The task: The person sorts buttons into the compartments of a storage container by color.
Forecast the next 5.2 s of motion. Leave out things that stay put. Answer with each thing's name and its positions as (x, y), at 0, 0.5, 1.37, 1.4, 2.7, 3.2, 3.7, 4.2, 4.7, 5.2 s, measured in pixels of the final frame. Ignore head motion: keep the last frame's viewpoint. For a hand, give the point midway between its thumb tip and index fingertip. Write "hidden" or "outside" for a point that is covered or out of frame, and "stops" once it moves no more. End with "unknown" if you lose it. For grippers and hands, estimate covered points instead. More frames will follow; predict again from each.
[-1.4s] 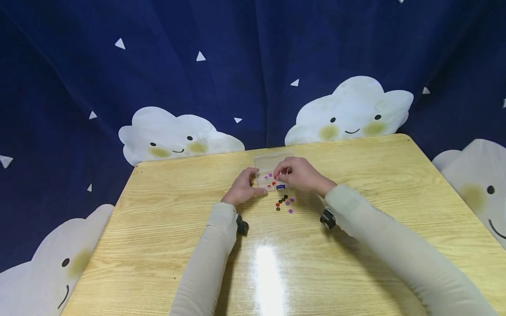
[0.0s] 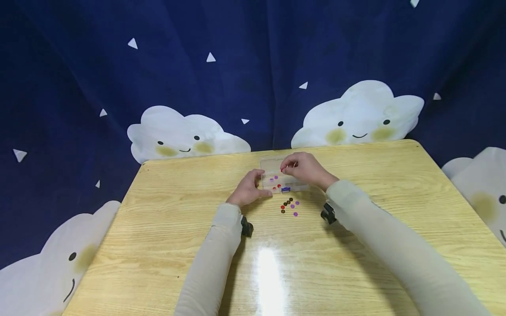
red button: (282, 170) (281, 174) (278, 179) (278, 179) (278, 180) (275, 185) stops
right hand: (284, 170) (284, 174) (281, 178) (281, 178) (280, 179) (281, 179) (286, 183) (293, 189) (301, 195) (301, 202)

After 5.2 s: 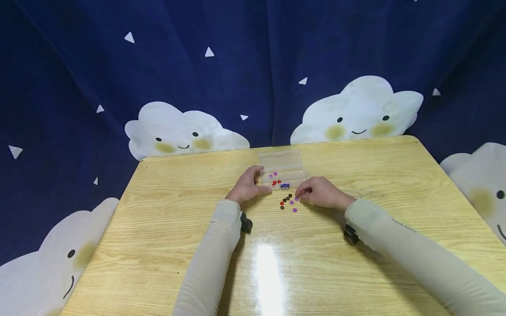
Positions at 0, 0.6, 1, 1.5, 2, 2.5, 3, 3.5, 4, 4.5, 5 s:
purple button: (296, 198) (296, 198) (295, 198) (296, 198) (296, 198) (298, 200) (301, 196) (306, 190) (314, 179) (310, 171) (298, 162)
right hand: (300, 198) (298, 199) (298, 200) (300, 200) (300, 201) (300, 201) (303, 196) (309, 192) (318, 181) (312, 172) (299, 165)

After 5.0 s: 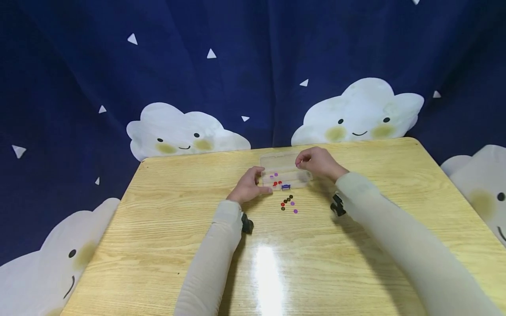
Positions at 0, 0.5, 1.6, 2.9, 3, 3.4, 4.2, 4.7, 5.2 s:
purple button: (299, 163) (288, 162) (280, 167) (279, 175) stops
right hand: (300, 166) (289, 164) (283, 168) (285, 170) (286, 170) (287, 175) (297, 193) (295, 204) (296, 210)

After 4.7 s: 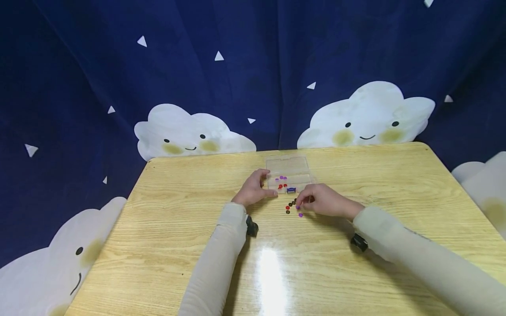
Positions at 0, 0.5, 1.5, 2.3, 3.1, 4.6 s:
purple button: (300, 215) (300, 215) (299, 215) (298, 214) (300, 212) (311, 180)
right hand: (301, 208) (301, 214) (299, 215) (302, 215) (302, 212) (311, 179)

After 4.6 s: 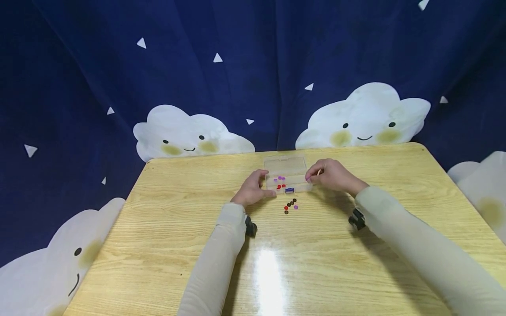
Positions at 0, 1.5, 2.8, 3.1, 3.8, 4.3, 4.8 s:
purple button: (309, 180) (287, 169) (284, 172) (283, 172) (283, 174) stops
right hand: (309, 180) (290, 169) (285, 171) (285, 172) (285, 173) (285, 172) (292, 171)

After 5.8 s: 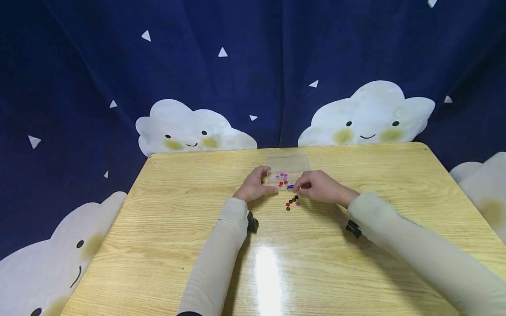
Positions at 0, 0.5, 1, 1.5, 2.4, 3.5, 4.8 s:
purple button: (298, 204) (298, 204) (298, 203) (298, 204) (298, 204) (301, 202) (316, 182)
right hand: (298, 192) (300, 203) (300, 204) (300, 206) (301, 207) (302, 204) (318, 180)

